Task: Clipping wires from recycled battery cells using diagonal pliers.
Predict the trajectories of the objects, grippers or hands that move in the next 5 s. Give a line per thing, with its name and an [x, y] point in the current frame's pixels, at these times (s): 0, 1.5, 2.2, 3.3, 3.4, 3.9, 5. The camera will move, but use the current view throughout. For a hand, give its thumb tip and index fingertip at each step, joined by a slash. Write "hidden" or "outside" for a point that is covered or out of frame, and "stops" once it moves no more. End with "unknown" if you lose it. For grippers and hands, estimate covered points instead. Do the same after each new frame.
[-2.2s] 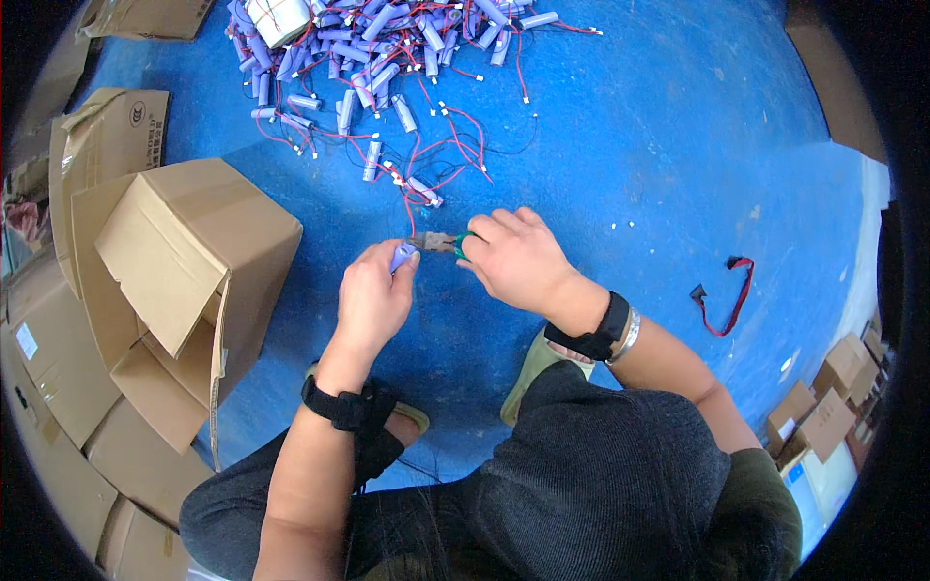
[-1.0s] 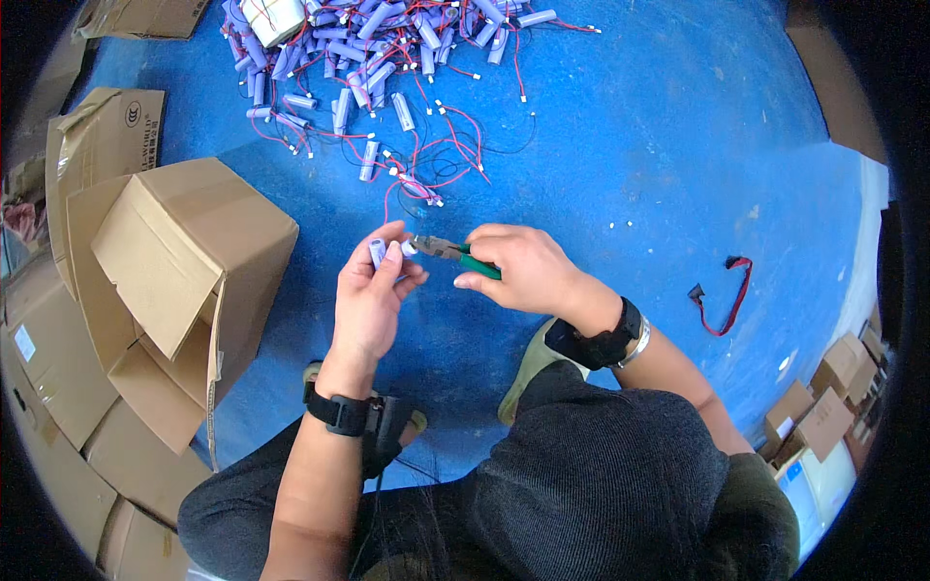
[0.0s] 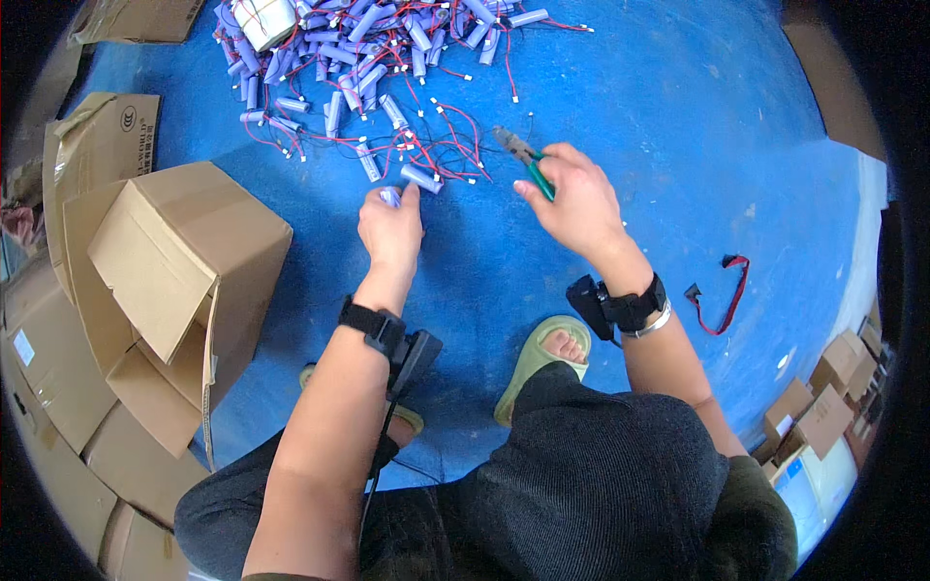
green-handled diagonal pliers: [529, 158] [462, 230] [530, 187] [485, 245] [484, 254] [495, 282] [513, 274]
bunch of purple battery cells: [389, 198] [399, 260] [395, 246] [412, 258] [408, 263] [402, 271] [399, 271]
purple battery cell: [421, 179] [441, 260] [436, 248] [448, 270] [444, 273] [448, 300] [440, 276]
purple battery cell: [369, 163] [369, 163] [490, 193] stops
left hand: [413, 191]/[394, 198] [424, 250]/[424, 225] [423, 236]/[427, 212] [438, 257]/[446, 238] [435, 262]/[443, 243] [424, 284]/[446, 262] [440, 280]/[436, 262]
right hand: [524, 186]/[543, 185] [448, 288]/[472, 264] [497, 211]/[505, 217] [488, 274]/[505, 256] [484, 280]/[502, 266] [540, 266]/[509, 317] [513, 310]/[539, 292]

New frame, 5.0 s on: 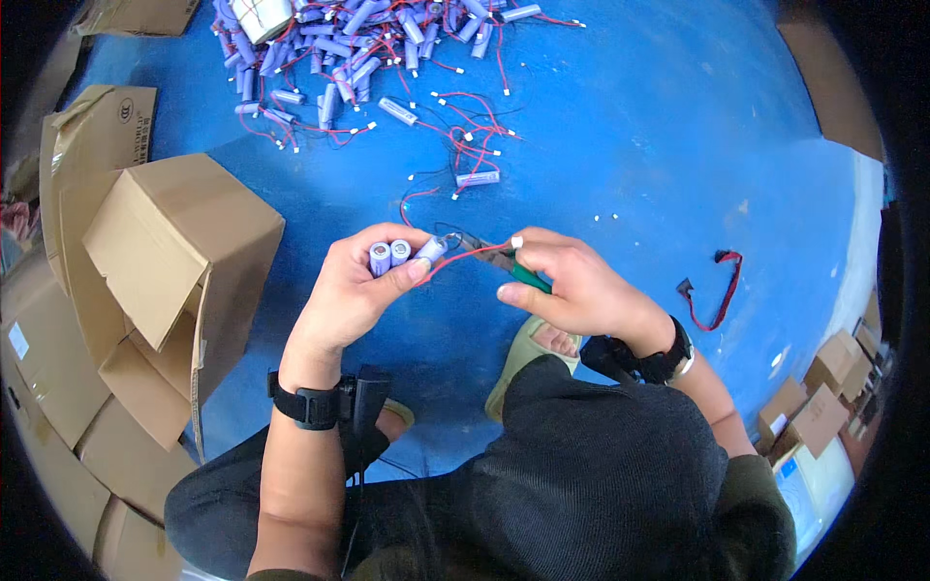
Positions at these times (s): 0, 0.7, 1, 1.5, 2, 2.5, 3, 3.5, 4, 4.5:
green-handled diagonal pliers: [504, 261] [529, 226] [500, 246] [477, 247] [493, 241] [486, 226] [555, 135] [537, 164] [478, 160] [502, 204]
bunch of purple battery cells: [389, 257] [394, 248] [380, 236] [396, 246] [402, 249] [416, 246] [357, 247] [71, 352] hidden hidden
purple battery cell: [429, 254] [429, 249] [408, 226] [422, 237] [433, 233] [433, 231] [371, 233] hidden hidden hidden
purple battery cell: [477, 179] [477, 179] [477, 179] [477, 179] [477, 179] [477, 179] [477, 179] [477, 179] [477, 179] [471, 215]
left hand: [430, 266]/[427, 249] [429, 258]/[433, 225] [396, 210]/[401, 203] [411, 212]/[413, 218] [418, 227]/[427, 205] [432, 239]/[425, 220] [374, 218]/[376, 232] [57, 343]/[56, 333] [69, 319]/[65, 312] [486, 216]/[485, 213]
right hand: [504, 298]/[530, 281] [544, 229]/[533, 276] [504, 281]/[522, 260] [495, 279]/[516, 254] [490, 274]/[522, 254] [493, 253]/[511, 243] [554, 155]/[572, 158] [546, 191]/[555, 181] [491, 190]/[491, 169] [498, 241]/[507, 218]

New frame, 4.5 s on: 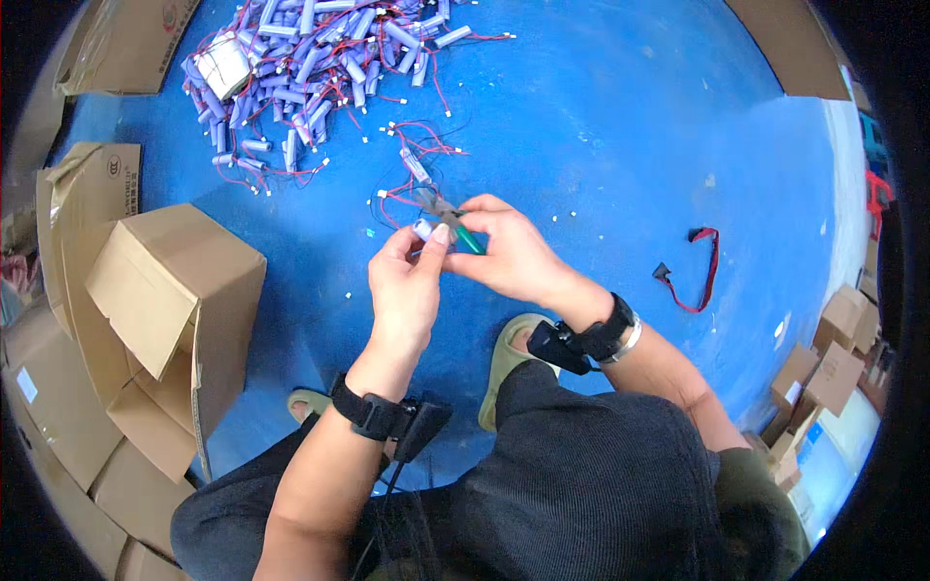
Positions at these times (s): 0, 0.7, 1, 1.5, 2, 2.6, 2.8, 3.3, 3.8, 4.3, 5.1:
green-handled diagonal pliers: [450, 218] [445, 246] [447, 240] [459, 194] [443, 248] [446, 234] [455, 236] [510, 233] [504, 222] [460, 195] [461, 210]
purple battery cell: [426, 232] [396, 236] [406, 238] [380, 253] [387, 229] [396, 232] [403, 229] [366, 230] [410, 167] [371, 224] [389, 239]
purple battery cell: [416, 166] [416, 166] [416, 166] [416, 166] [416, 166] [416, 166] [416, 166] [416, 166] [418, 153] [411, 207] [419, 224]
left hand: [436, 230]/[437, 228] [403, 243]/[396, 222] [408, 247]/[406, 219] [394, 250]/[394, 265] [363, 216]/[374, 221] [369, 225]/[385, 228] [391, 229]/[404, 227] [364, 227]/[371, 222] [420, 169]/[401, 169] [406, 221]/[398, 222] [421, 239]/[415, 235]
right hand: [450, 253]/[459, 230] [453, 277]/[468, 260] [455, 275]/[467, 252] [460, 230]/[481, 221] [453, 288]/[470, 263] [451, 267]/[474, 247] [457, 269]/[480, 257] [523, 254]/[534, 239] [509, 249]/[524, 238] [457, 227]/[478, 216] [472, 240]/[483, 221]

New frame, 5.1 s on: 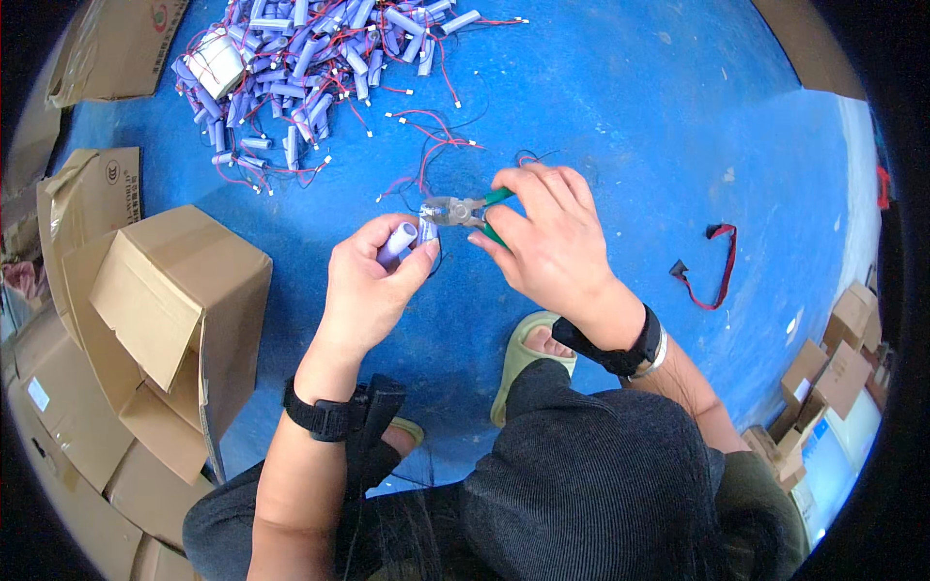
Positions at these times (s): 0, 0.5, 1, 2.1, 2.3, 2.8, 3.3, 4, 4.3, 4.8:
green-handled diagonal pliers: [472, 212] [480, 241] [554, 166] [476, 220] [478, 218] [467, 221] [508, 182] [445, 136] [517, 176] [472, 162]
purple battery cell: [397, 244] [401, 252] [359, 241] [401, 253] [369, 239] [406, 248] [50, 328] hidden hidden hidden
purple battery cell: [427, 237] [430, 240] [383, 230] [415, 218] [414, 220] [421, 234] [71, 319] hidden hidden hidden
left hand: [430, 245]/[424, 239] [429, 257]/[423, 228] [395, 240]/[400, 222] [387, 202]/[408, 219] [385, 212]/[407, 224] [426, 245]/[414, 247] [54, 318]/[51, 285] [274, 137]/[265, 136] [322, 170]/[306, 176] [352, 198]/[343, 190]
right hand: [485, 244]/[497, 224] [481, 270]/[507, 258] [565, 176]/[546, 204] [483, 237]/[503, 223] [481, 243]/[507, 230] [477, 241]/[501, 234] [504, 223]/[530, 208] [433, 155]/[438, 170] [507, 206]/[519, 217] [462, 191]/[481, 203]

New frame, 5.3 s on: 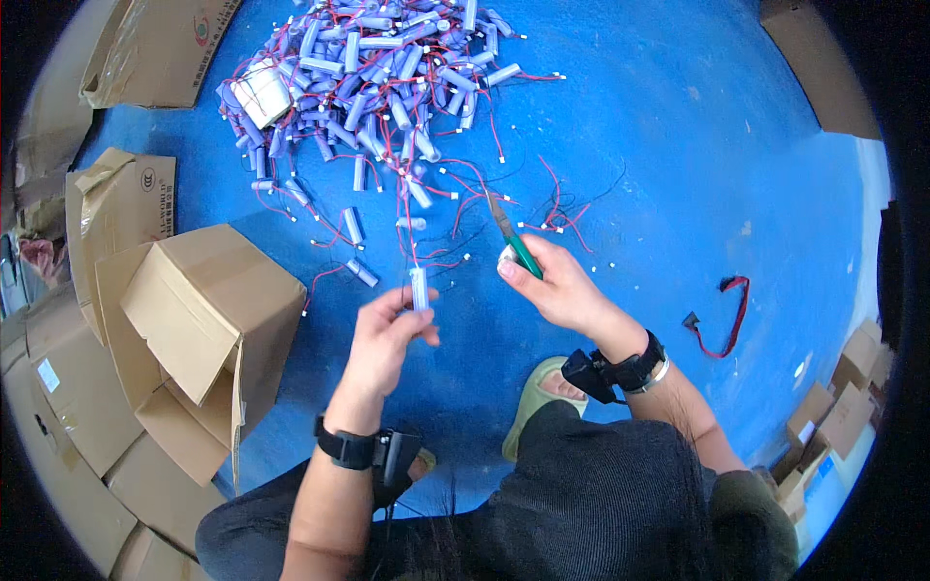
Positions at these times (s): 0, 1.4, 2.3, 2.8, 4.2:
green-handled diagonal pliers: [510, 234] [495, 298] [506, 315] [498, 312] [644, 279]
purple battery cell: [420, 289] [444, 305] [449, 303] [454, 305] [485, 266]
purple battery cell: hidden [510, 288] [510, 288] [510, 288] [497, 265]
left hand: [430, 313]/[435, 295] [449, 309]/[452, 293] [456, 309]/[448, 296] [467, 314]/[459, 297] [503, 262]/[482, 266]
right hand: [497, 268]/[517, 272] [505, 328]/[520, 315] [516, 354]/[535, 335] [509, 352]/[523, 331] [644, 332]/[640, 312]

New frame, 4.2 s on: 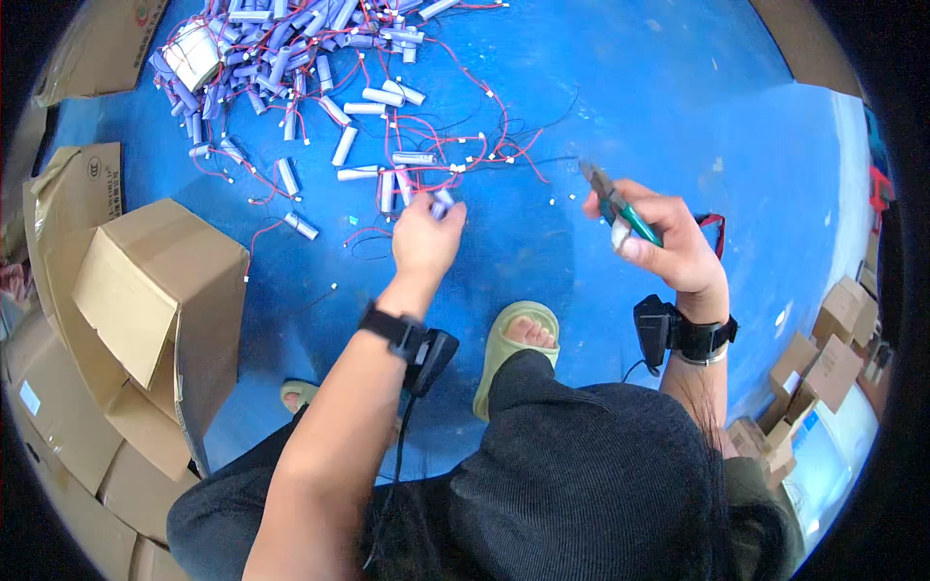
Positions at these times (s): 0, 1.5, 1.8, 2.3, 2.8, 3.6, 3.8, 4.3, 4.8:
green-handled diagonal pliers: [612, 199] [476, 234] [482, 261] [474, 252] [459, 237] [529, 161] [552, 156] [508, 204] [493, 198]
purple battery cell: [437, 208] [412, 262] [403, 275] [375, 263] [392, 266] [432, 262] [450, 222] [437, 198] [400, 201]
purple battery cell: [446, 199] [432, 250] [435, 263] [382, 228] [403, 235] hidden hidden hidden hidden
purple battery cell: hidden hidden hidden [462, 195] [462, 195] [462, 195] [462, 195] [453, 192] [427, 190]
left hand: [456, 202]/[434, 209] [434, 257]/[443, 251] [436, 277]/[438, 251] [379, 216]/[388, 218] [389, 214]/[397, 228] [455, 252]/[455, 257] [460, 223]/[455, 221] [443, 203]/[434, 190] [439, 207]/[426, 181]
right hand: [618, 258]/[611, 238] [490, 267]/[508, 250] [496, 296]/[511, 305] [487, 295]/[506, 274] [486, 263]/[507, 250] [526, 193]/[550, 191] [558, 189]/[575, 184] [517, 238]/[529, 227] [499, 242]/[521, 231]

